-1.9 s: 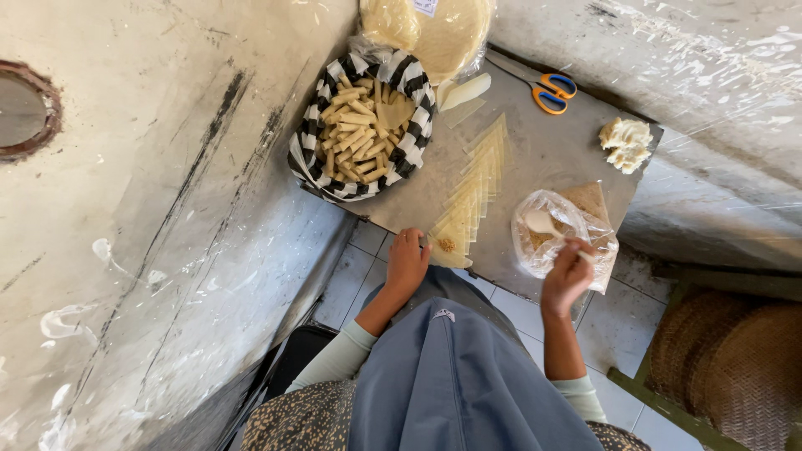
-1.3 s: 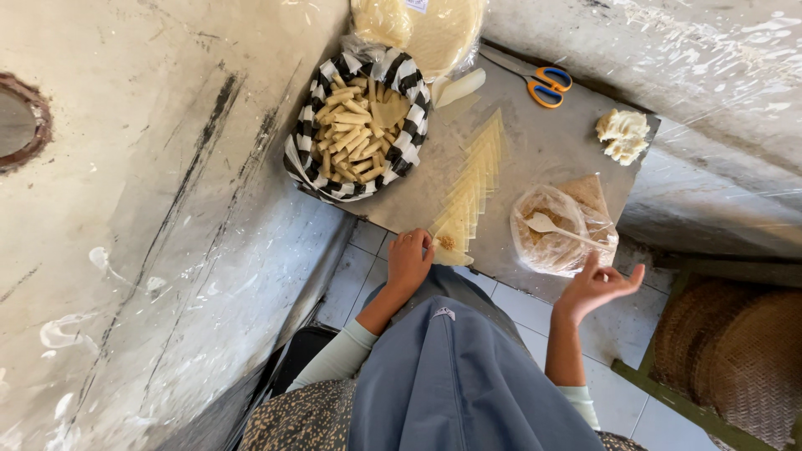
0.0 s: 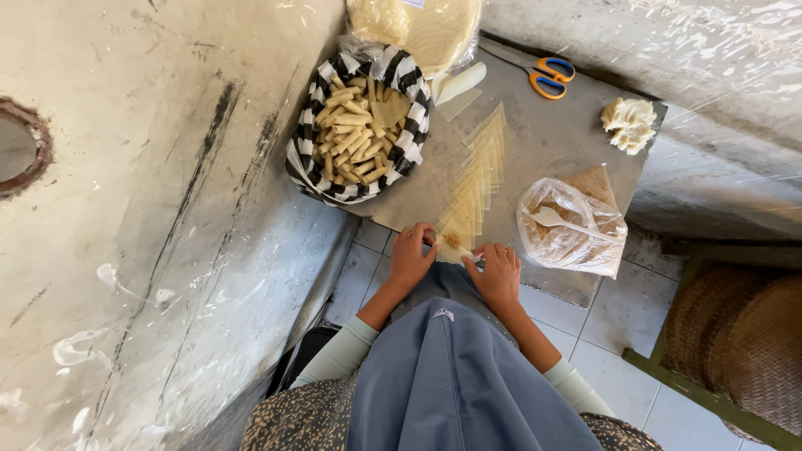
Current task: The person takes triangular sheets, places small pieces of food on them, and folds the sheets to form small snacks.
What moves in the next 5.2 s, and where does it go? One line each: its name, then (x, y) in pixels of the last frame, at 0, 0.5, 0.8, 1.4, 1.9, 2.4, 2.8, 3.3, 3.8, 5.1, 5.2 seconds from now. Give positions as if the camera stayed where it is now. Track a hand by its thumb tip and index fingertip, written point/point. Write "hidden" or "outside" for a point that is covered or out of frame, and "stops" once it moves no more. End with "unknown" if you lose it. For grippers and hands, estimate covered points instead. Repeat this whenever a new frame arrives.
left hand: (438, 247)/(432, 230) (443, 257)/(440, 232) (438, 264)/(444, 243) (442, 247)/(440, 244) (443, 249)/(442, 245) (444, 241)/(442, 238) (444, 239)/(442, 234) (446, 241)/(442, 229) (447, 239)/(445, 232) stops
right hand: (465, 259)/(478, 254) (466, 259)/(483, 250) (464, 258)/(479, 250) (474, 268)/(465, 264) (470, 260)/(465, 250) (457, 256)/(464, 248) (459, 247)/(464, 244) (459, 251)/(473, 241) (460, 248)/(467, 243) stops

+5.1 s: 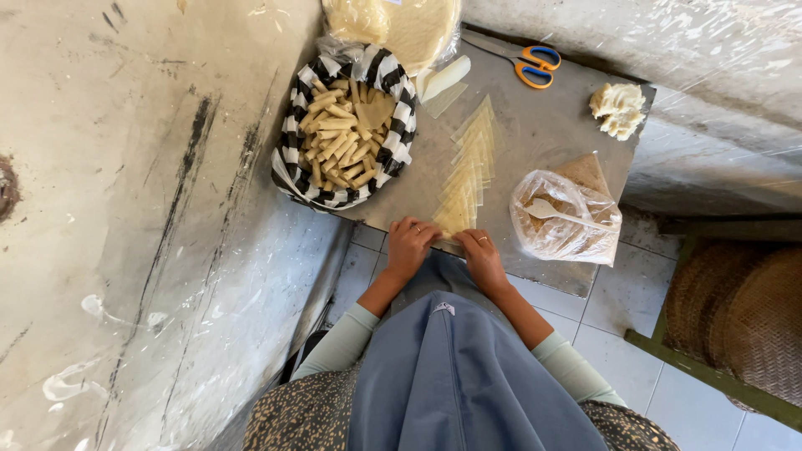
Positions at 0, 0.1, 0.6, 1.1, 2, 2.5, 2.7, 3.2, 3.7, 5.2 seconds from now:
triangular pastry sheet: (447, 236) (448, 236) (450, 232) (455, 229) (454, 211) (467, 200) (484, 184) (357, 88) (357, 88) hidden
triangular pastry sheet: (373, 113) (373, 113) (373, 113) (373, 113) (373, 113) (373, 113) (373, 113) (373, 113) (373, 113) (451, 226)
left hand: (441, 236)/(438, 232) (439, 239)/(439, 232) (443, 239)/(439, 229) (447, 223)/(441, 221) (447, 212)/(434, 193) (447, 218)/(434, 196) (446, 216)/(434, 203) (444, 220)/(428, 211) (446, 220)/(430, 210) (441, 233)/(433, 231)
right hand: (464, 244)/(457, 235) (462, 244)/(458, 237) (460, 238)/(459, 231) (463, 230)/(465, 224) (469, 229)/(462, 203) (471, 208)/(473, 182) (488, 190)/(497, 177) (460, 109)/(460, 96) (422, 163)/(422, 156) (455, 229)/(467, 217)

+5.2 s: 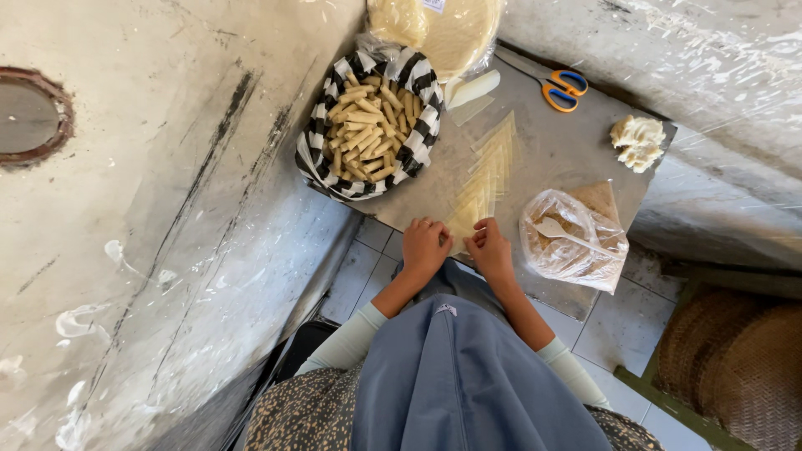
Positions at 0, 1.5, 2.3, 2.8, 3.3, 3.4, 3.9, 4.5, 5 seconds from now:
white plastic spoon: (568, 237) (575, 240) (591, 245) (519, 238) (481, 255) (480, 257) (510, 241) (568, 232) (568, 232)
left hand: (451, 240)/(444, 238) (445, 233)/(439, 226) (446, 234)/(433, 224) (444, 238)/(437, 230) (447, 237)/(442, 231) (446, 237)/(442, 228) (447, 238)/(444, 224) (449, 245)/(448, 226) (448, 252)/(454, 231)
right hand: (465, 238)/(478, 228) (603, 249)/(601, 248) (620, 255)/(617, 260) (552, 243)/(550, 242) (484, 261)/(486, 254) (483, 263)/(483, 255) (539, 247)/(535, 245) (593, 250)/(636, 255) (475, 253)/(486, 247)

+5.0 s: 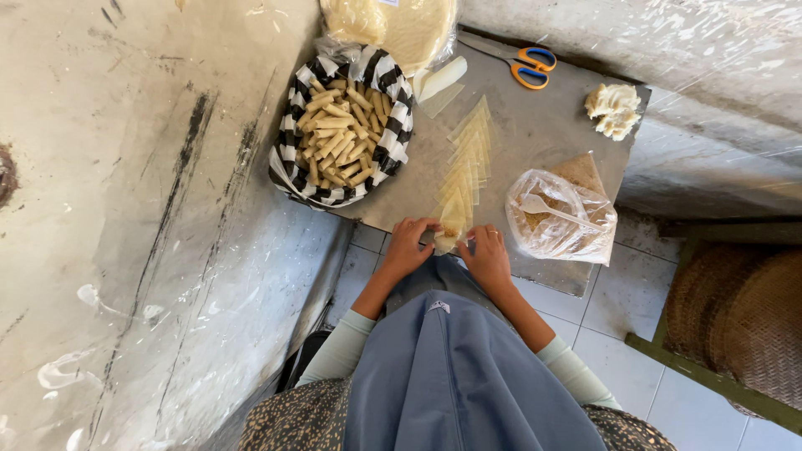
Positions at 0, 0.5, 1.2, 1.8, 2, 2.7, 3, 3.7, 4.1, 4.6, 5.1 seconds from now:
triangular pastry sheet: (447, 233) (446, 236) (447, 231) (445, 230) (448, 228) (449, 220) (447, 214) (457, 193) (459, 185) (386, 104) hidden
left hand: (433, 246)/(437, 224) (434, 241)/(438, 234) (439, 229)/(438, 225) (443, 229)/(436, 226) (443, 226)/(434, 222) (444, 212)/(440, 210) (441, 216)/(440, 212) (442, 199)/(445, 186) (459, 187)/(461, 183) (379, 113)/(376, 107) (440, 217)/(425, 206)
right hand: (461, 244)/(471, 236) (459, 239)/(464, 228) (453, 234)/(459, 225) (455, 231)/(458, 227) (457, 231)/(465, 227) (457, 218)/(458, 212) (458, 223)/(456, 214) (480, 201)/(480, 162) (470, 248)/(455, 227) (519, 234)/(532, 227) (581, 215)/(577, 210)

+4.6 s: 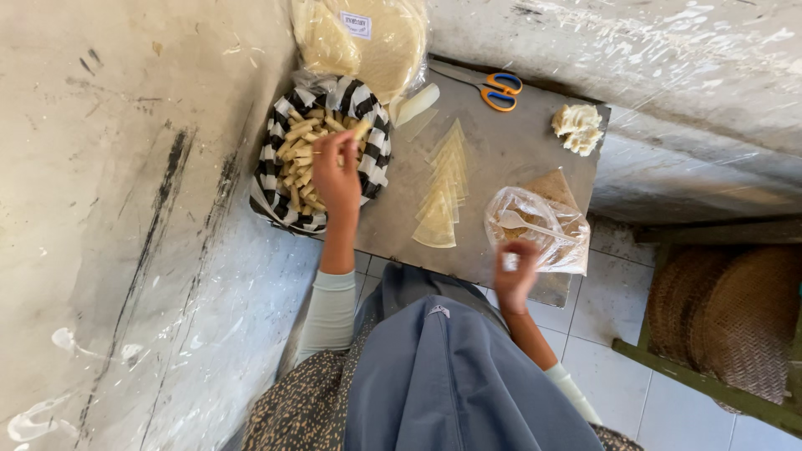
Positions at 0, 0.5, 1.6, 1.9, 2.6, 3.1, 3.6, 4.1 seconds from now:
white plastic spoon: (529, 225) (539, 222) (515, 230) (467, 230) (537, 224) stops
left hand: (353, 138)/(351, 133) (422, 235)/(407, 224) (428, 239)/(418, 224) (425, 237)/(414, 221) (426, 244)/(415, 223) (424, 248)/(426, 237) (426, 238)/(426, 234) (428, 230)/(423, 224)
right hand: (499, 247)/(511, 240) (556, 225)/(553, 220) (546, 231)/(535, 233) (477, 232)/(473, 230) (549, 225)/(569, 219) (457, 245)/(468, 238) (436, 247)/(443, 229) (441, 232)/(445, 224)

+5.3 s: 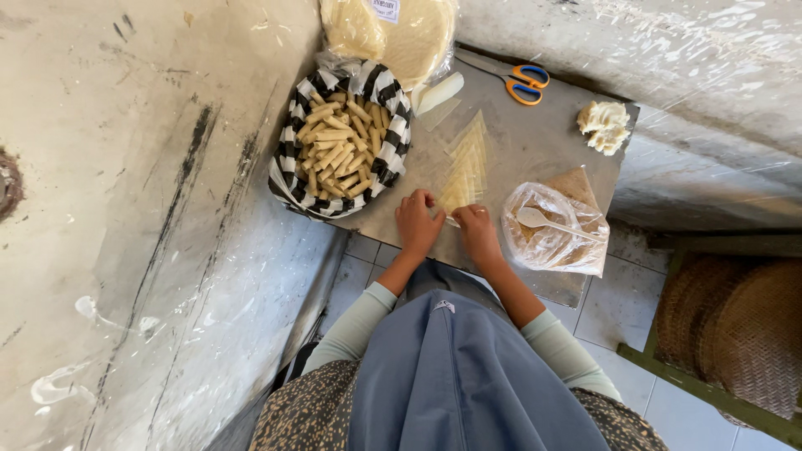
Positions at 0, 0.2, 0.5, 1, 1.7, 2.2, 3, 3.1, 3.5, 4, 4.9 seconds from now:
white plastic spoon: (550, 224) (550, 224) (550, 224) (550, 224) (550, 224) (554, 228) (564, 234) (557, 229) (537, 241) (557, 250) (513, 235)
triangular pastry sheet: (449, 217) (453, 213) (453, 203) (452, 188) hidden hidden hidden hidden hidden hidden hidden
left hand: (443, 212)/(431, 200) (441, 206)/(430, 193) (445, 215)/(436, 196) (445, 212)/(437, 197) (440, 203)/(429, 195) (471, 218)/(465, 206) (546, 172)/(545, 175) (547, 169)/(547, 176) (486, 197)/(485, 187) (433, 211)/(422, 199) (438, 214)/(434, 199)
right hand: (461, 221)/(457, 210) (459, 233)/(457, 209) (471, 192)/(472, 158) (469, 193)/(463, 174) (432, 157)/(434, 141) (601, 244)/(610, 246) (566, 246)/(570, 238) (559, 241)/(564, 230) (544, 261)/(545, 250) (585, 272)/(575, 261) (549, 250)/(534, 243)

